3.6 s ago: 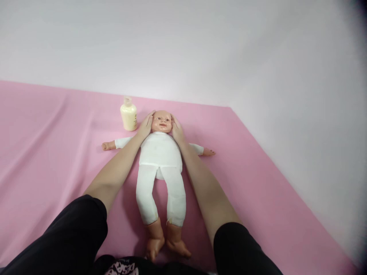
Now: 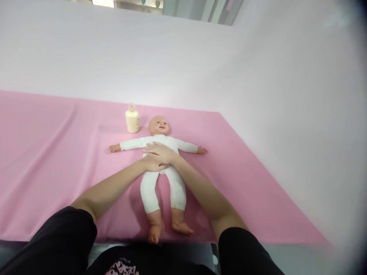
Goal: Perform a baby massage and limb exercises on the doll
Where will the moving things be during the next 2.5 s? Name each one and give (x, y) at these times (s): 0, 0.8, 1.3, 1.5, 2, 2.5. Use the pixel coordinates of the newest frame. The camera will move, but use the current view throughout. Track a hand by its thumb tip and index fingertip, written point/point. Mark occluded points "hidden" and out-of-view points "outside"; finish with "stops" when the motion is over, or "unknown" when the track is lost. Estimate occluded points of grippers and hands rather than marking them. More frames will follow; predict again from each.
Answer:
left hand: (167, 166)/(170, 162) (163, 153)/(169, 145) (156, 142)/(159, 136) (159, 149)/(165, 145) (164, 153)/(168, 156) (156, 144)/(158, 136)
right hand: (146, 154)/(142, 154) (156, 160)/(153, 149) (162, 154)/(154, 148) (166, 147)/(169, 136) (164, 146)/(158, 140) (156, 158)/(160, 145)

